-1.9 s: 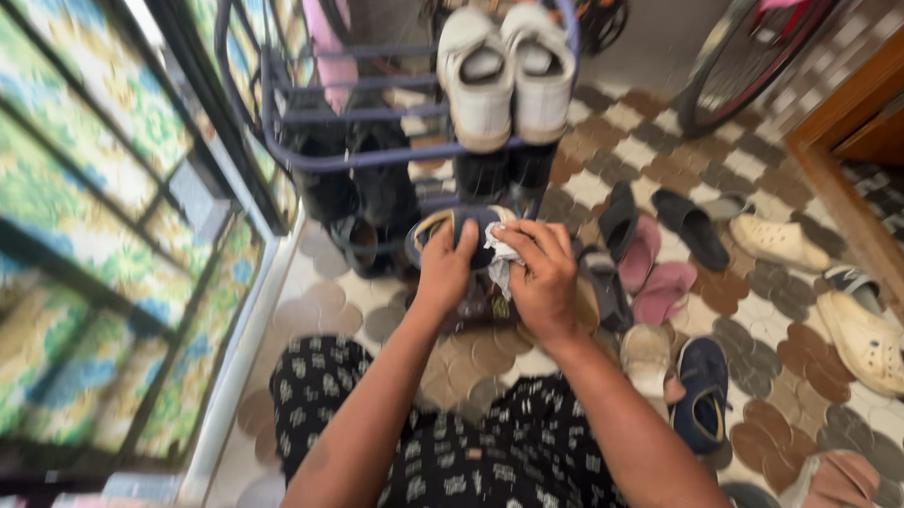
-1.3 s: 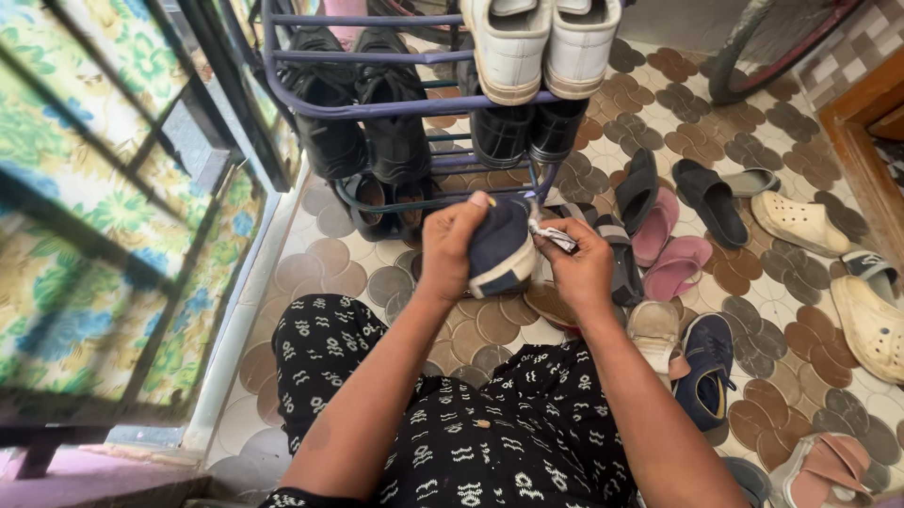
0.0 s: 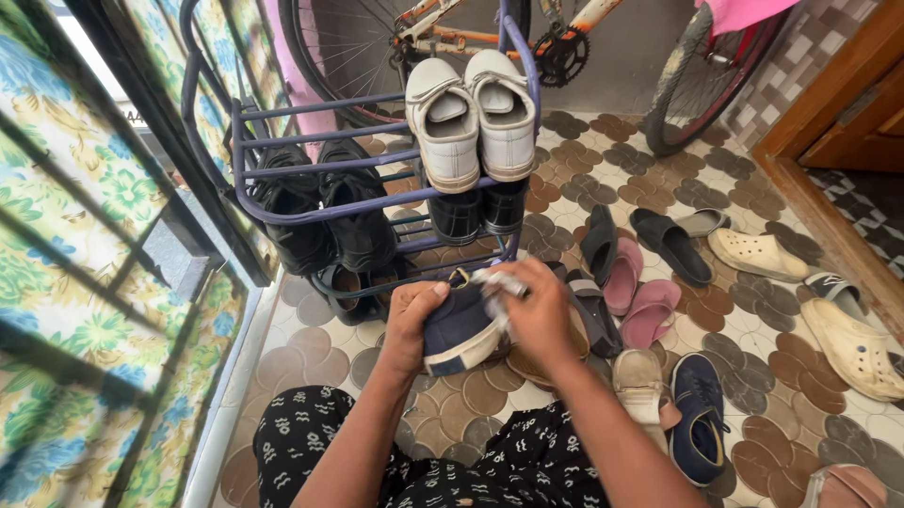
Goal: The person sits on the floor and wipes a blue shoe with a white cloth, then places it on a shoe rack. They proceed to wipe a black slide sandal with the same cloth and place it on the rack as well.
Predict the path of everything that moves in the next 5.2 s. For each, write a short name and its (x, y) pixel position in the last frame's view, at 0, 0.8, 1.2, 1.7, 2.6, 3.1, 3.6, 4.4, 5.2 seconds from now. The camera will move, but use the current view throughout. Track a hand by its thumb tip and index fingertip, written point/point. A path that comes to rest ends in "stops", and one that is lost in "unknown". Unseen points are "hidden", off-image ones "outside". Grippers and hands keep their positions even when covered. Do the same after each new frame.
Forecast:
navy blue sneaker: (460, 325) (463, 291) (476, 318) (479, 298) (384, 256) (351, 143) (346, 150) stops
navy blue sneaker: (698, 416) (698, 416) (698, 416) (698, 416) (698, 416) (698, 416) (698, 416) (703, 387) (524, 321)
white cloth: (499, 292) (429, 364) (487, 292) (483, 261) (463, 389) (461, 387) (571, 369) (676, 405) (542, 347)
left hand: (440, 290)/(449, 315) (434, 260)/(441, 286) (450, 253)/(470, 248) (450, 243)/(471, 241) (382, 364)/(375, 295) (362, 209)/(354, 168) (549, 374)/(558, 339) (612, 398)/(616, 375) (510, 360)/(500, 315)
right hand: (499, 288)/(497, 273) (447, 353)/(427, 338) (497, 303)/(489, 276) (502, 270)/(484, 239) (475, 390)/(456, 373) (470, 384)/(454, 370) (581, 370)/(579, 350) (683, 399)/(692, 400) (539, 345)/(537, 322)

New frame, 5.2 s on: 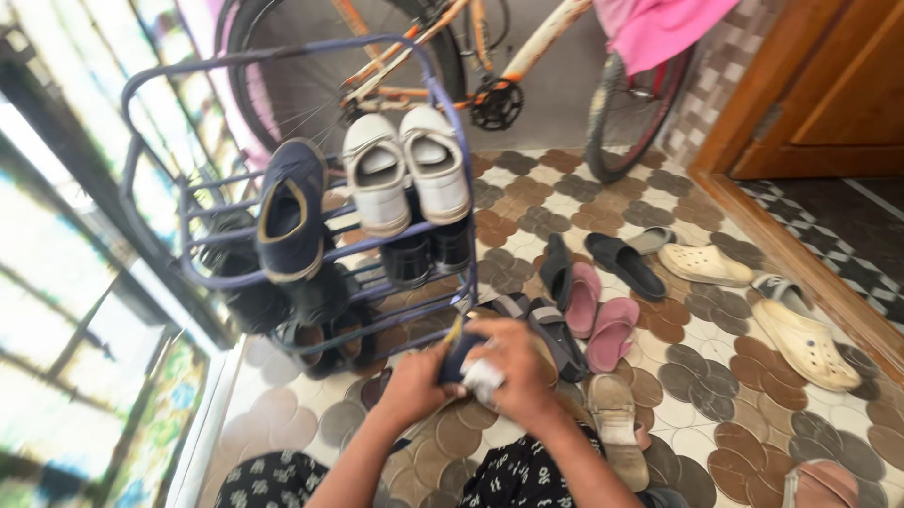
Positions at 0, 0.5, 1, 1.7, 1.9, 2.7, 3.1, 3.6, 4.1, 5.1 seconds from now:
navy blue sneaker: (459, 353) (397, 429) (350, 400) (397, 375) (403, 378) (372, 366) (366, 358) (395, 341) (425, 353) (287, 331)
white cloth: (482, 377) (432, 318) (421, 329) (442, 343) (420, 342) (407, 362) (401, 368) (419, 344) (476, 357) hidden
left hand: (462, 394)/(450, 350) (440, 373)/(435, 330) (444, 381)/(434, 345) (385, 336)/(405, 356) (392, 333)/(406, 362) (351, 320)/(382, 345) (341, 308)/(383, 324) (383, 314)/(404, 320) (422, 362)/(428, 358) (267, 424)/(285, 387)
right hand: (480, 375)/(474, 353) (423, 360)/(425, 315) (435, 339)/(428, 320) (445, 352)/(442, 342) (437, 357)/(432, 345) (428, 370)/(414, 359) (427, 371)/(406, 368) (445, 358)/(420, 343) (483, 362)/(480, 353) (365, 303)/(343, 292)

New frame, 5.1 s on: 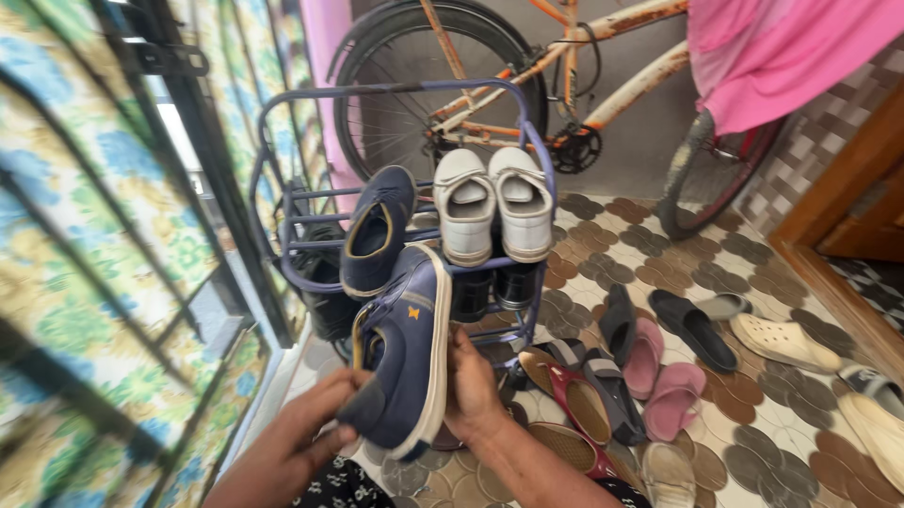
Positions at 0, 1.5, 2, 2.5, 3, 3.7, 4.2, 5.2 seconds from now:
navy blue sneaker: (403, 353) (402, 255) (397, 262) (411, 256) (413, 256) (417, 261) (414, 260) (421, 263)
white cloth: hidden (405, 274) (405, 224) (412, 243) (414, 237) (425, 228) (424, 216) (415, 340)
left hand: (359, 438)/(377, 404) (394, 286)/(392, 289) (386, 287)/(383, 300) (414, 306)/(397, 302) (427, 303)/(394, 278) (432, 300)/(394, 274) (431, 298)/(389, 273) (398, 295)/(404, 303)
right hand: (448, 333)/(429, 319) (405, 270)/(403, 251) (407, 221)/(407, 211) (420, 233)/(413, 228) (433, 241)/(417, 235) (437, 231)/(426, 220) (435, 220)/(425, 215) (428, 340)/(411, 326)

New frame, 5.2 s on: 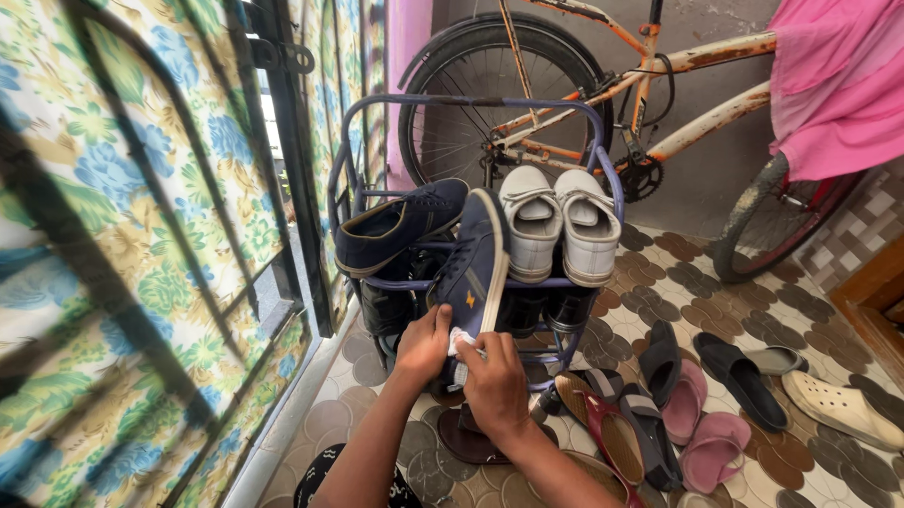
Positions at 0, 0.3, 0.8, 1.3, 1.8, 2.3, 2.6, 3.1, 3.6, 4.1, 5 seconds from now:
navy blue sneaker: (470, 275) (476, 287) (440, 276) (414, 287) (454, 294) (468, 294) (426, 271) (412, 283) stops
white cloth: (460, 351) (484, 285) (470, 290) (456, 251) (465, 276) (381, 317) (481, 259) (471, 269) (460, 253) (452, 261) (451, 241)
left hand: (445, 304)/(447, 312) (463, 320)/(462, 327) (437, 285)/(429, 283) (434, 298)/(423, 296) (472, 337)/(464, 319) (453, 317)/(451, 317) (434, 289)/(419, 283) (414, 273)/(397, 284) (410, 275)/(396, 288) stops
right hand: (474, 354)/(459, 337) (488, 288)/(486, 274) (478, 286)/(476, 274) (467, 251)/(453, 234) (478, 269)/(468, 257) (396, 314)/(379, 303) (491, 260)/(482, 242) (474, 266)/(473, 257) (464, 251)/(461, 241) (461, 265)/(458, 245) (457, 248)/(451, 236)

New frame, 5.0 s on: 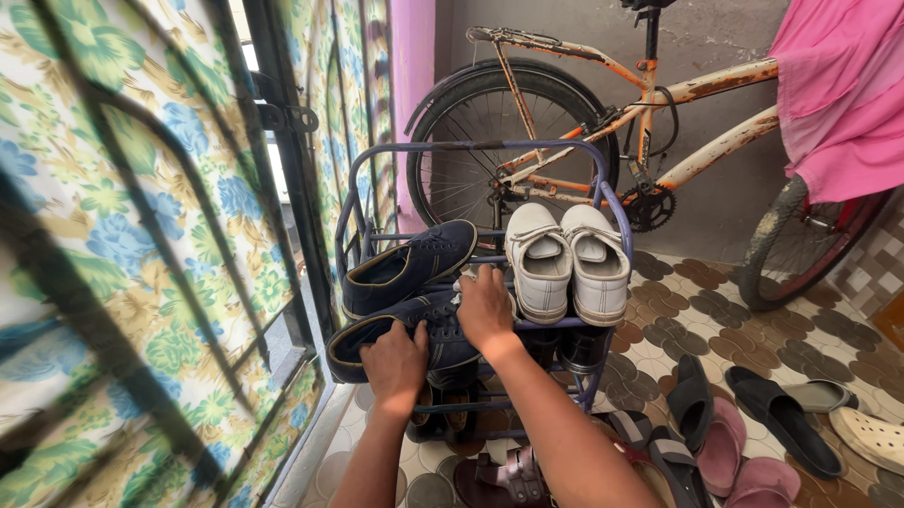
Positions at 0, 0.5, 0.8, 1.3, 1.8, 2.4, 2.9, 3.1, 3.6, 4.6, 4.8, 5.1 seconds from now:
white cloth: (463, 285) (484, 342) (485, 307) (483, 303) (476, 320) (477, 326) (483, 344) (480, 350) (477, 302) (473, 302) (489, 329) (477, 337)
right hand: (470, 292)/(463, 280) (496, 347)/(502, 316) (500, 313)/(500, 283) (496, 308)/(491, 278) (489, 331)/(472, 312) (488, 329)/(472, 318) (493, 346)/(478, 327) (492, 356)/(476, 332) (493, 327)/(473, 293) (480, 294)/(464, 290) (514, 322)/(488, 311) (486, 370)/(466, 309)

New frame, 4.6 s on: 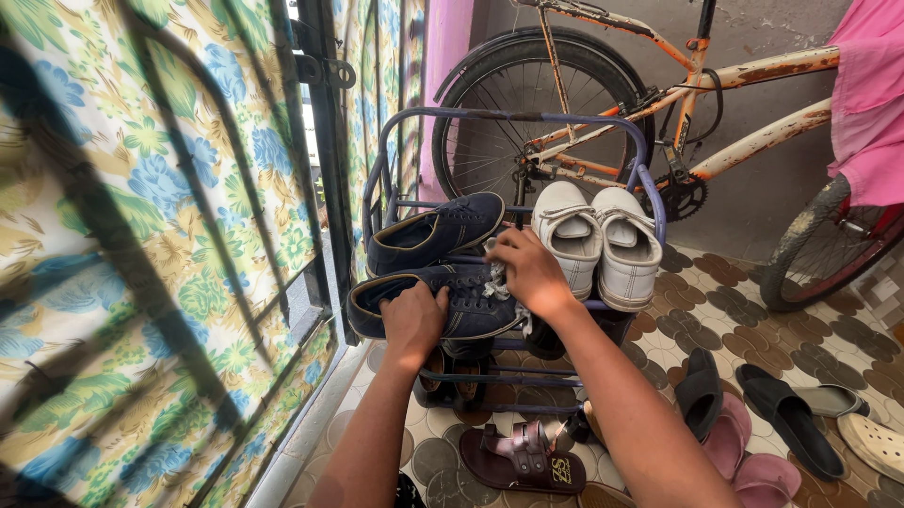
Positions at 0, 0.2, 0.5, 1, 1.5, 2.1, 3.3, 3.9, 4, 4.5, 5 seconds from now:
white cloth: (497, 271) (510, 299) (499, 305) (493, 295) (499, 289) (497, 305) (496, 310) (454, 308) (463, 319) (445, 263) (488, 261)
right hand: (505, 263)/(489, 258) (536, 294)/(511, 281) (505, 338)/(490, 276) (505, 296)/(500, 280) (493, 313)/(498, 290) (509, 315)/(496, 297) (503, 318)/(492, 307) (478, 320)/(456, 305) (487, 331)/(462, 314) (455, 271)/(442, 256) (499, 267)/(487, 261)

